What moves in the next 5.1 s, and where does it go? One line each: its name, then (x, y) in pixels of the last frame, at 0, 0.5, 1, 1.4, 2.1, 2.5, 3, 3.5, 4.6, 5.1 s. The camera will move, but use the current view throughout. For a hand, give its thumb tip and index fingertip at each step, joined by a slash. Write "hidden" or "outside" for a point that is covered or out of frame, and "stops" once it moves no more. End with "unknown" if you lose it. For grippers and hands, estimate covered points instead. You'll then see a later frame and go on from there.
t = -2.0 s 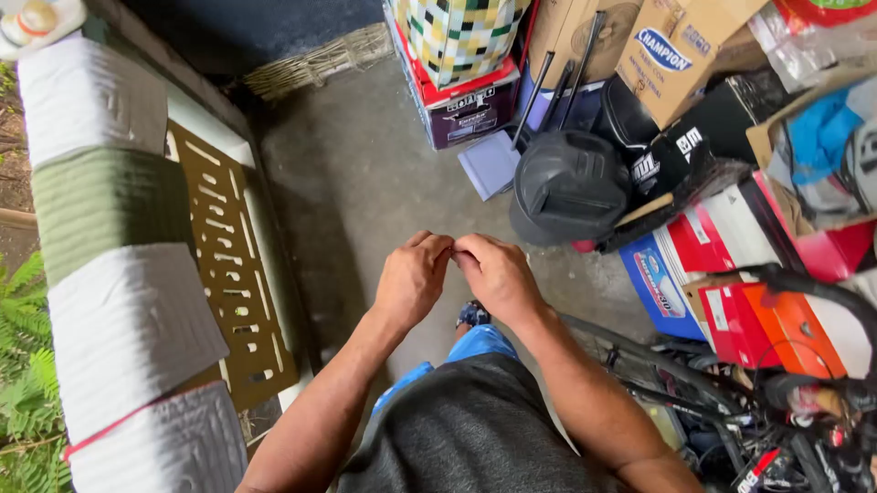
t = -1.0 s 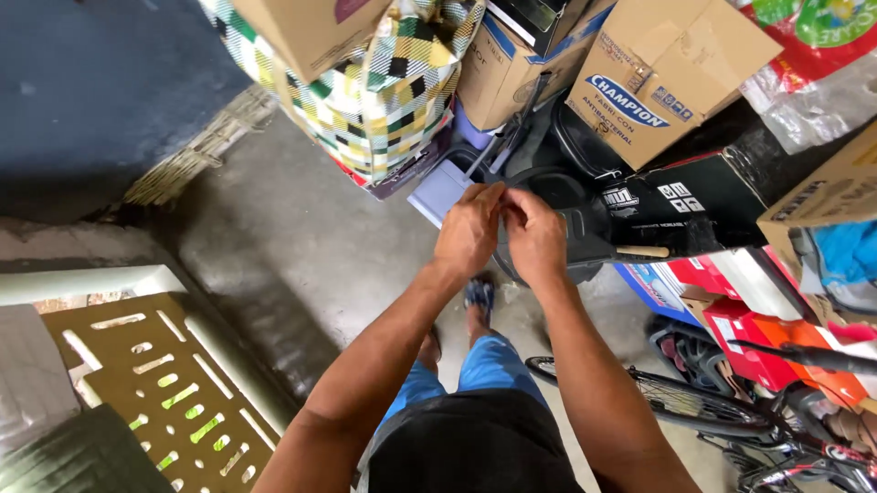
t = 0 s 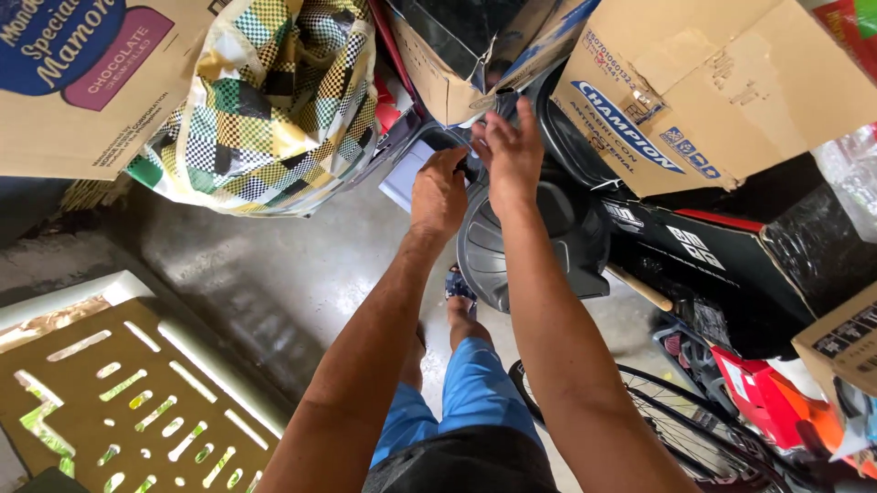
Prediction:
lavender long-handled dustpan: (411, 175) (422, 171) (424, 199) (406, 236) (353, 297) (331, 315) (319, 321) (300, 296) (284, 273) (274, 260)
lavender broom with metal handle: (493, 123) (488, 139) (465, 189) (411, 253) (355, 296) (333, 299) (287, 322) (297, 332) (234, 204) (202, 202)
left hand: (458, 173)/(464, 150) (438, 190)/(436, 183) (404, 232)/(402, 218) (339, 285)/(337, 283) (240, 412)/(242, 411) (215, 439)/(209, 444) (190, 452)/(187, 450) (195, 423)/(189, 423) (163, 388)/(162, 390) (139, 373)/(140, 374)
right hand: (491, 127)/(522, 101) (514, 122)/(507, 128) (472, 222)/(468, 227) (428, 289)/(420, 294) (377, 348)/(376, 345) (372, 345)/(379, 341) (337, 366)/(336, 358) (336, 358)/(338, 349) (285, 242)/(284, 234) (254, 238)/(259, 237)

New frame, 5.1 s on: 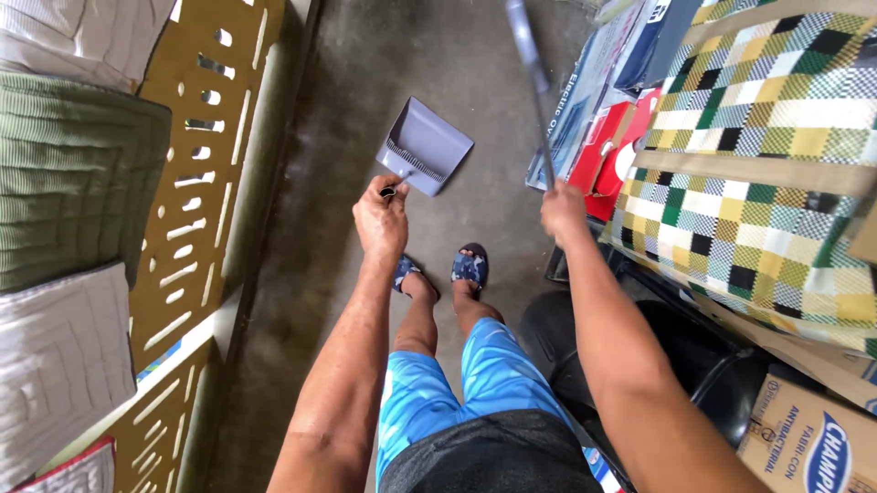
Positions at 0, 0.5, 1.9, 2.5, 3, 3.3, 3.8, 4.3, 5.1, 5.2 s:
lavender long-handled dustpan: (425, 147) (396, 136) (321, 61) (294, 58) (268, 79) (258, 101) (253, 134) (254, 189) (224, 274) (219, 293)
lavender broom with metal handle: (539, 110) (455, 167) (482, 28) (402, 28) (364, 55) (361, 82) (354, 149) (373, 43) (324, 180) (312, 210)
left hand: (404, 184)/(397, 182) (389, 165)/(382, 160) (313, 126)/(304, 127) (288, 122)/(281, 122) (261, 135)/(257, 136) (260, 165)/(256, 164) (256, 195)/(250, 192) (250, 253)/(246, 253) (241, 324)/(235, 322) (237, 337)/(231, 336)
right hand: (549, 195)/(544, 193) (499, 247)/(500, 233) (502, 103)/(504, 96) (444, 88)/(447, 82) (424, 108)/(423, 103) (438, 134)/(436, 117) (438, 181)/(430, 162) (423, 88)/(426, 86) (386, 223)/(385, 207) (376, 249)/(379, 241)

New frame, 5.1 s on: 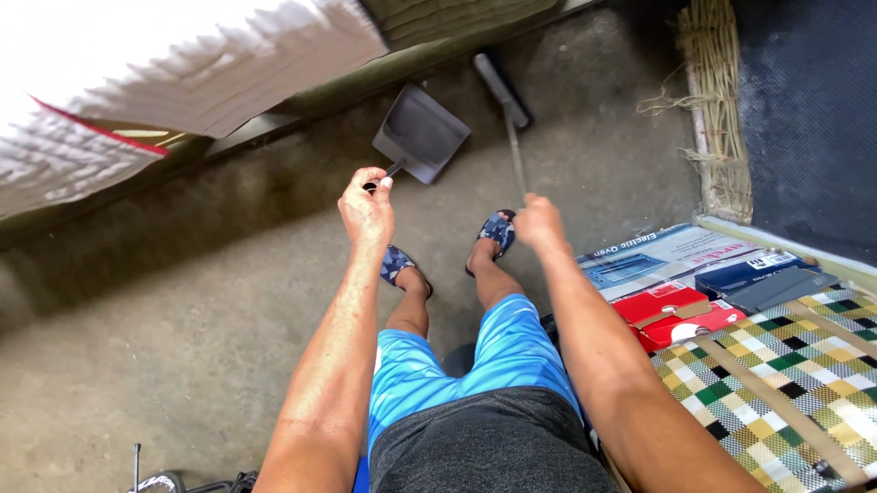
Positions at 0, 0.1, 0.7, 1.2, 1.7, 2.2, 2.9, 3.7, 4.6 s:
lavender long-handled dustpan: (421, 134) (399, 142) (342, 161) (347, 166) (408, 186) (470, 206) (602, 221) (552, 194) (323, 203)
lavender broom with metal handle: (514, 140) (477, 146) (469, 160) (452, 182) (465, 226) (601, 226) (633, 251) (594, 226) (410, 221)
left hand: (387, 181)/(384, 175) (370, 186)/(367, 181) (315, 207)/(312, 200) (330, 219)/(325, 212) (388, 226)/(385, 220) (438, 248)/(434, 243) (559, 240)/(556, 235) (507, 226)/(505, 223) (324, 239)/(316, 234)
right hand: (522, 214)/(528, 202) (490, 221)/(494, 217) (490, 231)/(494, 225) (501, 275)/(496, 256) (487, 292)/(486, 294) (597, 293)/(597, 281) (611, 321)/(623, 308) (581, 295)/(581, 291) (458, 275)/(458, 261)

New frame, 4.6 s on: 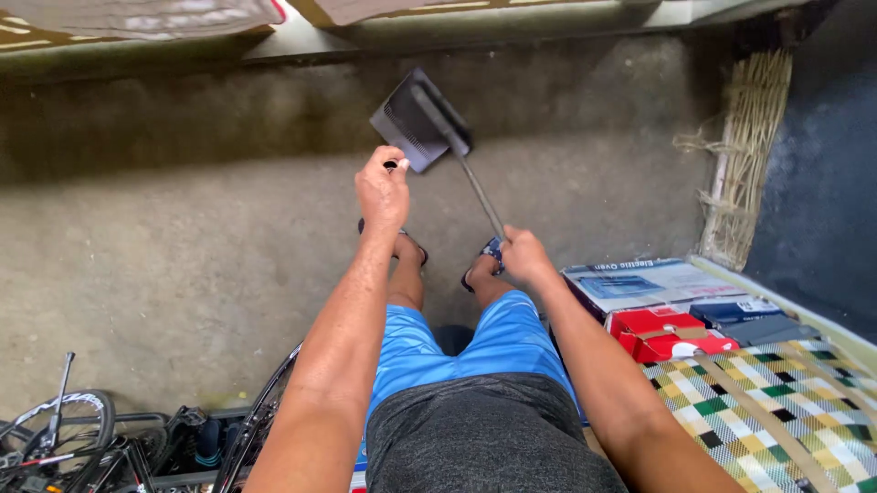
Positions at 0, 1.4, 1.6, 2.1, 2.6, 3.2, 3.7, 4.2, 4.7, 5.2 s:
lavender long-handled dustpan: (417, 123) (200, 135) (156, 153) (162, 175) (143, 180) (197, 154) (249, 147) (264, 175) (295, 231) (365, 291)
lavender broom with metal handle: (469, 175) (318, 147) (320, 139) (251, 132) (244, 180) (337, 130) (367, 137) (389, 128) (454, 149) (509, 140)
left hand: (405, 162)/(399, 154) (219, 194)/(211, 185) (196, 201)/(187, 196) (183, 222)/(175, 219) (177, 221)/(171, 221) (221, 216)/(219, 215) (263, 221)/(263, 222) (284, 247)/(287, 252) (333, 307)/(333, 307) (416, 333)/(414, 334)
right hand: (503, 241)/(505, 228) (379, 207)/(374, 200) (380, 209)/(374, 193) (327, 194)/(328, 186) (318, 200)/(314, 185) (419, 158)/(417, 147) (484, 135)/(463, 119) (532, 108)/(508, 95) (586, 119)/(564, 119) (558, 128)/(564, 131)

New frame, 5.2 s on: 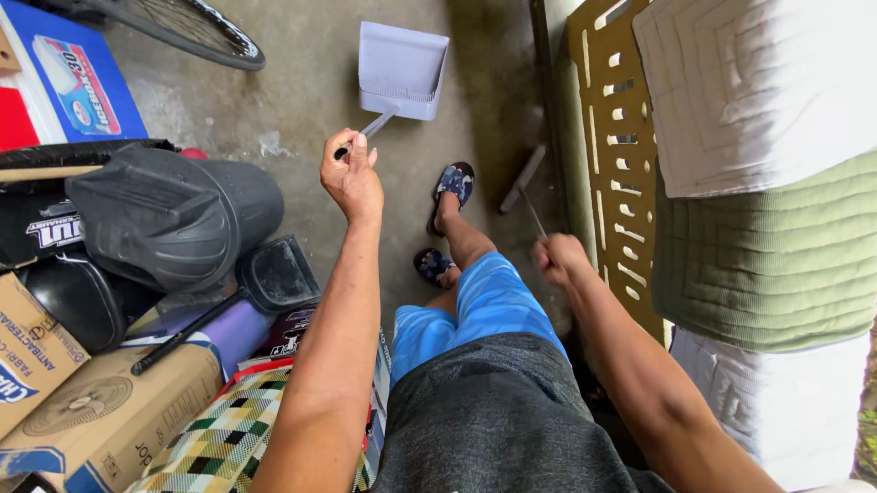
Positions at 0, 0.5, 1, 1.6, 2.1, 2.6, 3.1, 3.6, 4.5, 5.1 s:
lavender long-handled dustpan: (401, 71) (427, 113) (456, 167) (448, 188) (423, 206) (383, 234) (304, 254) (266, 253) (323, 243) (326, 261)
lavender broom with metal handle: (529, 205) (528, 188) (527, 162) (535, 199) (500, 305) (481, 233) (426, 237) (380, 262) (287, 224) (308, 215)
left hand: (359, 136)/(356, 134) (383, 191)/(379, 186) (416, 231)/(411, 227) (422, 280)/(415, 274) (405, 302)/(399, 298) (364, 329)/(357, 326) (292, 349)/(286, 344) (267, 349)/(264, 343) (343, 292)/(336, 295) (352, 306)/(343, 308)
right hand: (544, 243)/(546, 247) (544, 252)/(543, 257) (544, 217)/(541, 211) (551, 250)/(556, 250) (560, 350)/(555, 337) (537, 290)/(527, 279) (488, 281)/(480, 281) (451, 285)/(446, 288) (358, 218)/(351, 218) (354, 188)/(355, 185)

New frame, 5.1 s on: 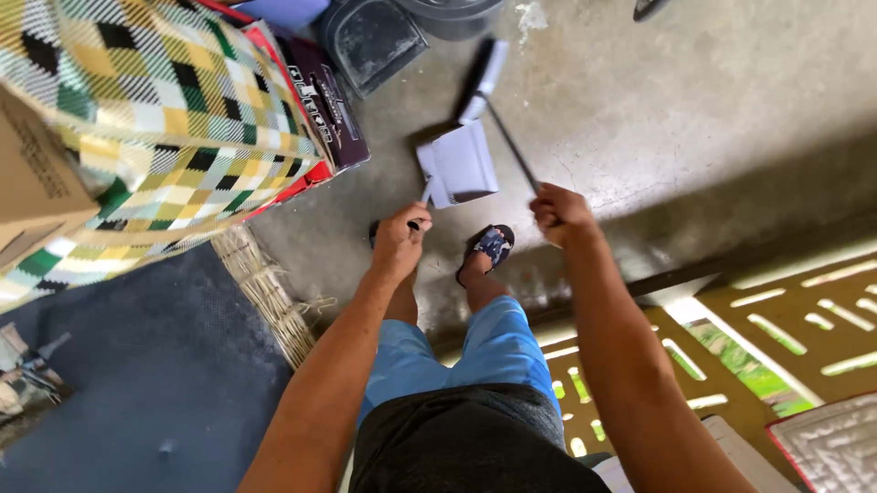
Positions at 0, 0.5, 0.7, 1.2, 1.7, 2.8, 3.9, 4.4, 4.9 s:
lavender long-handled dustpan: (456, 166) (411, 202) (400, 204) (358, 200) (355, 191) (352, 172) stops
lavender broom with metal handle: (503, 133) (467, 153) (412, 158) (434, 147) (440, 129) (421, 102) (440, 92) (356, 51) (345, 14)
black dustpan with black handle: (373, 42) (373, 42) (373, 42) (373, 42) (373, 42) (373, 42) (373, 62) (389, 108) (422, 119)
left hand: (428, 224)/(425, 216) (377, 232)/(377, 227) (357, 227)/(355, 218) (332, 224)/(335, 215) (326, 212)/(326, 201) outside (357, 74)/(336, 55) (385, 134)/(363, 124) (394, 135)/(375, 125)
right hand: (541, 187)/(546, 189) (535, 219)/(520, 206) (481, 195)/(469, 188) (496, 207)/(494, 201) (510, 185)/(501, 163) (489, 169)/(486, 153) (519, 186)/(517, 160) (431, 121)/(429, 104) (409, 83)/(401, 77)

